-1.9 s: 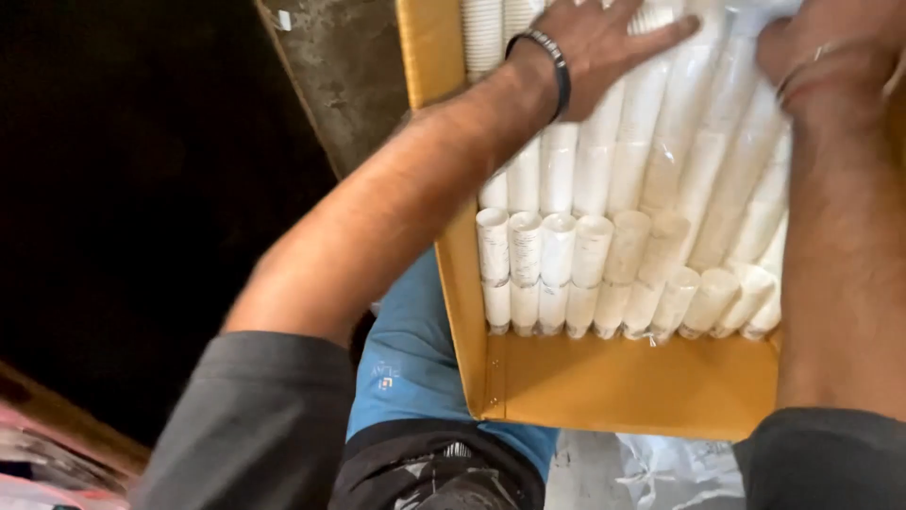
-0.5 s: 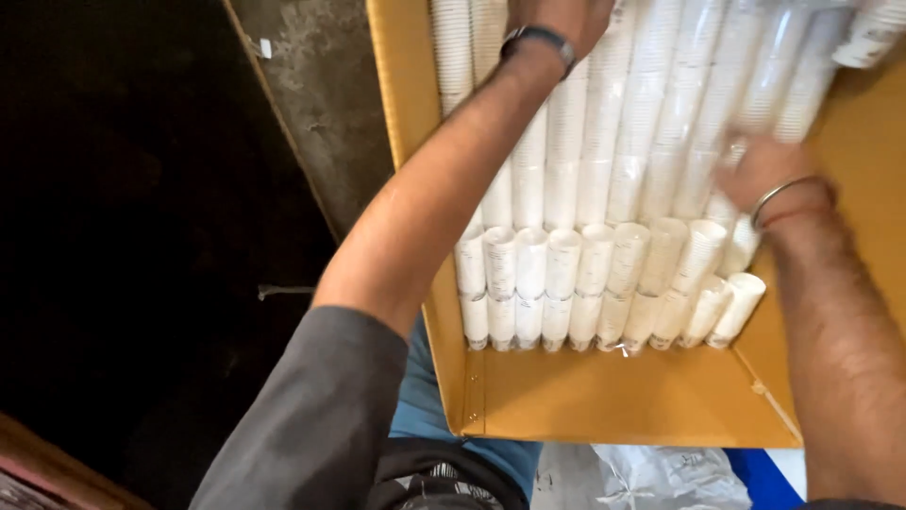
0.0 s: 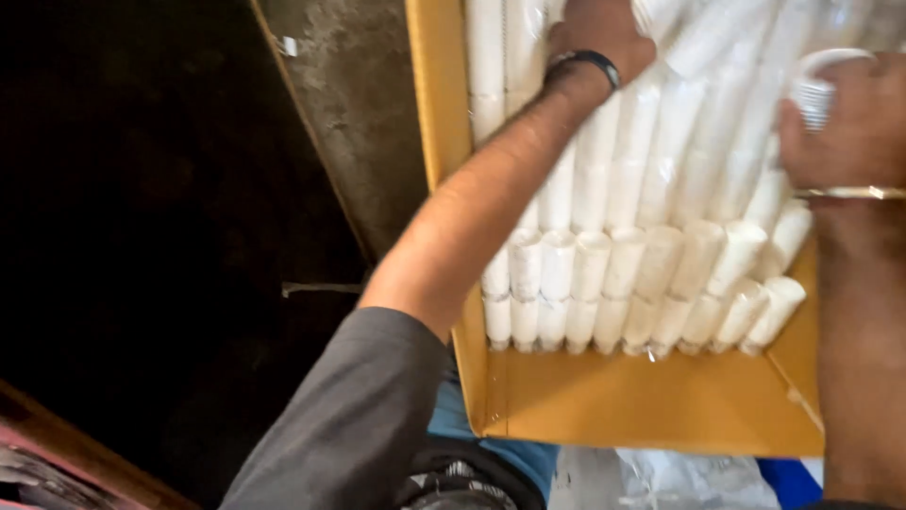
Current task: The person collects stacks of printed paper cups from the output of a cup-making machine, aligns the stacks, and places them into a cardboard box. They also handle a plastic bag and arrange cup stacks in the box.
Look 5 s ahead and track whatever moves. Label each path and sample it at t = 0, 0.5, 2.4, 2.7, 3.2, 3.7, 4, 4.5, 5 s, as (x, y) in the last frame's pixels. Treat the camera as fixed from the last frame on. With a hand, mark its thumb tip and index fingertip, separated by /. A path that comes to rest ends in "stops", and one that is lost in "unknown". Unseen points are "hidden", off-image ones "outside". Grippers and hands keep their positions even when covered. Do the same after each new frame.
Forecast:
wrapped sleeve of paper cups: (824, 92) (776, 247) hidden (809, 242) stops
wrapped sleeve of paper cups: (648, 20) (674, 206) hidden hidden hidden hidden hidden hidden hidden
wrapped sleeve of paper cups: hidden hidden hidden hidden hidden (526, 181) (515, 197) stops
wrapped sleeve of paper cups: hidden hidden hidden hidden hidden hidden hidden (664, 92) (573, 200)
left hand: (634, 42)/(625, 2) (694, 269)/(691, 202) (455, 62)/(448, 74) (466, 41)/(462, 41) (443, 39)/outside (448, 39)/outside (440, 47)/outside (443, 49)/outside (455, 41)/(446, 24)
right hand: (790, 117)/(825, 80) (764, 242)/(779, 233) (722, 65)/(709, 17) (493, 109)/(508, 58) outside (515, 195)/(526, 150) (595, 98)/(628, 42) (669, 55)/(686, 38) (539, 168)/(549, 158)

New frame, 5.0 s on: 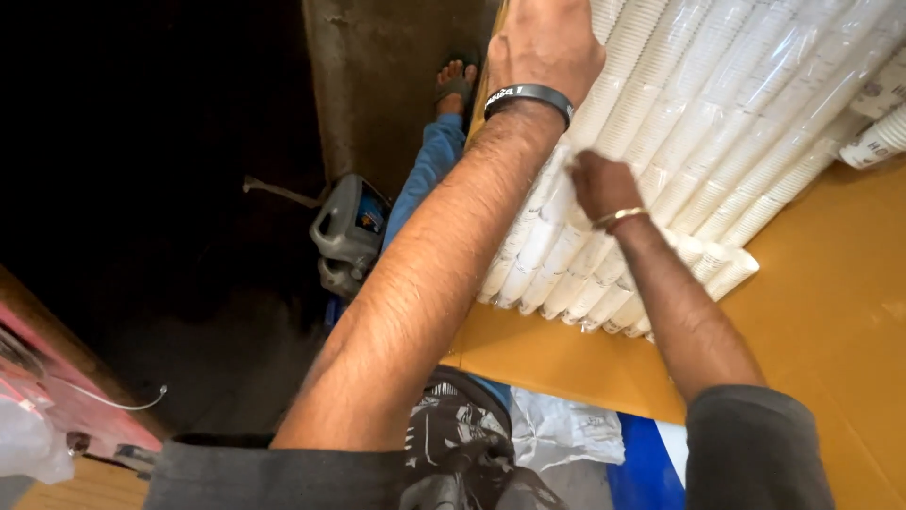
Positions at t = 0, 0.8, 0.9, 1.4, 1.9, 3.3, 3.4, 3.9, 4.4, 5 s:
wrapped sleeve of paper cups: hidden outside outside outside (613, 228) (609, 199) (609, 199) (609, 199) (609, 199) hidden
wrapped sleeve of paper cups: hidden outside outside outside outside outside outside (633, 202) (625, 210) hidden
left hand: (581, 28)/(577, 9) (569, 15)/outside (581, 5)/outside (585, 19)/outside (589, 33)/outside outside outside (568, 15)/outside (574, 19)/outside (584, 19)/outside
right hand: (573, 157)/(581, 151) (605, 178)/(582, 152) (596, 183)/(580, 155) (869, 130)/(887, 113) (610, 178)/(621, 164) (885, 31)/outside (854, 60)/outside (612, 213)/(668, 165) (602, 190)/(620, 170) (540, 100)/(552, 63)

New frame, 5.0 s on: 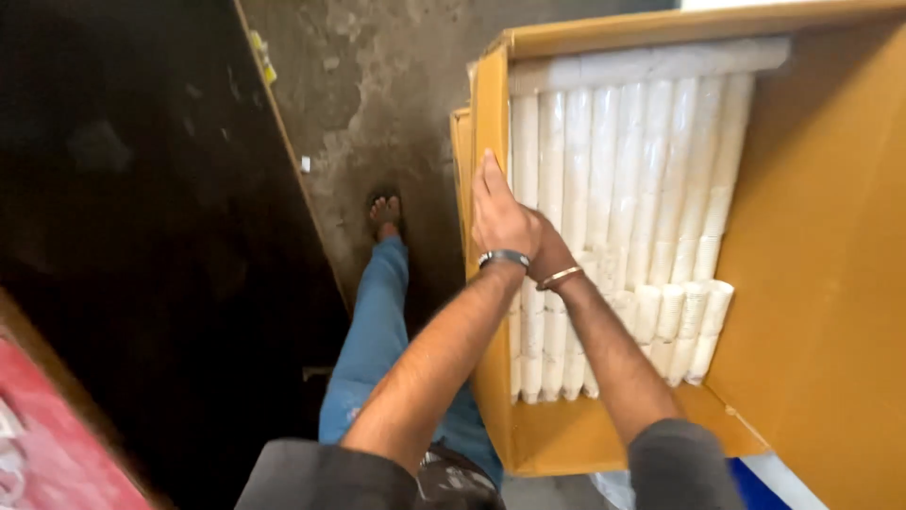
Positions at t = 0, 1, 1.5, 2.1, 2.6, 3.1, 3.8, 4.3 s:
left hand: (517, 205)/(487, 152) (359, 162)/(370, 124) unknown

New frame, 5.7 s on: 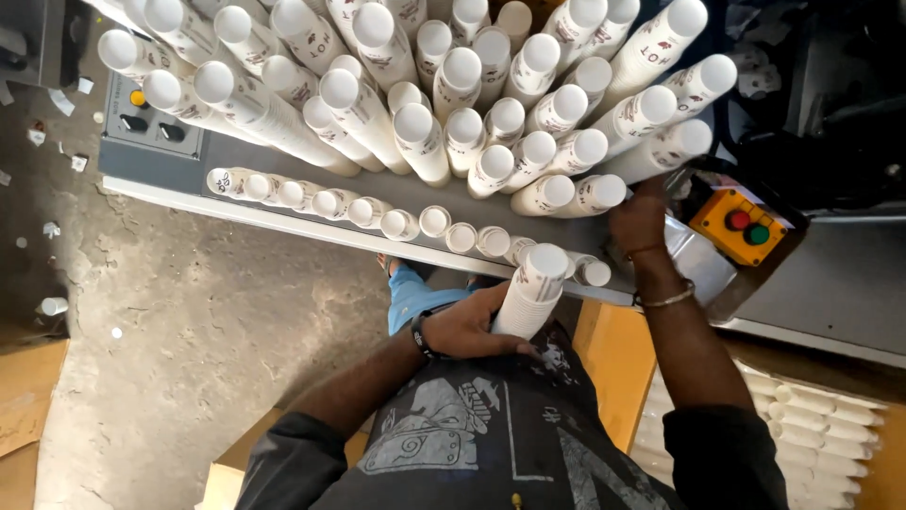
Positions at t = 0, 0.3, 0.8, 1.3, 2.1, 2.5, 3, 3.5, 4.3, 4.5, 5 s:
short stack of printed paper cups: (531, 292) (585, 275) (666, 231) (602, 197) hidden hidden hidden hidden hidden hidden hidden
long stack of printed paper cups: hidden hidden hidden outside hidden hidden (399, 303) (518, 278) (536, 332) (541, 383) (596, 299)
left hand: (527, 357)/(547, 294) (558, 335)/(577, 266) (551, 349)/(578, 276) (459, 318)/(480, 267) unknown
right hand: (608, 185)/(620, 163) (650, 260)/(687, 218) (628, 248)/(672, 210) (812, 130)/(847, 95) unknown

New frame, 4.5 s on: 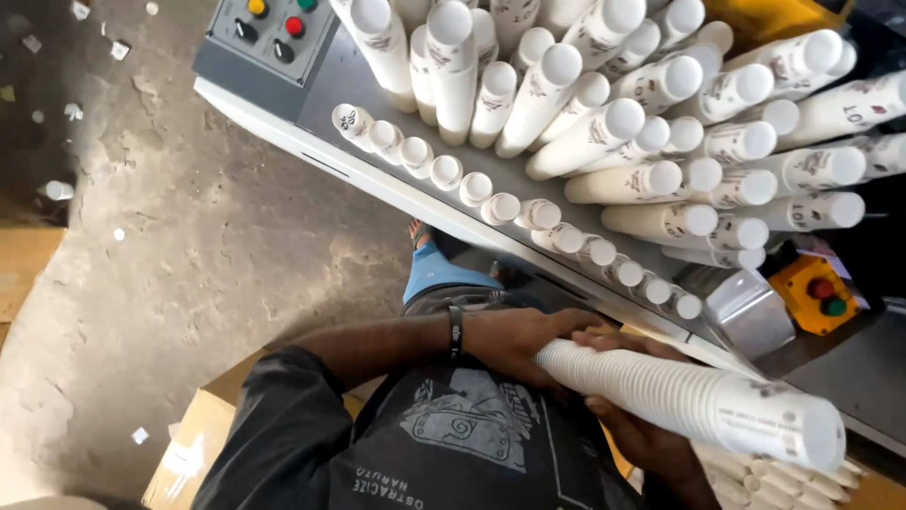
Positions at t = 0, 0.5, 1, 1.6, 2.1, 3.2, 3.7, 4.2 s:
long stack of printed paper cups: (687, 397) (767, 334) (620, 221) (665, 224) stops
short stack of printed paper cups: hidden (539, 299) (523, 277) (575, 294) (749, 244) (719, 264) stops
clear plastic bag: hidden hidden hidden hidden hidden (736, 350) (720, 357) (700, 365)
left hand: (562, 400)/(607, 329) (547, 324)/(566, 264) (532, 296)/(548, 232) (580, 305)/(609, 235) (632, 357)/(671, 297) (738, 345)/(754, 337) (782, 421)/(812, 400) (705, 437)/(704, 419)
right hand: (589, 399)/(617, 339) (588, 318)/(622, 280) (618, 231)/(673, 205) (599, 306)/(647, 267) (745, 252)/(804, 235) (742, 351)/(737, 341) unknown

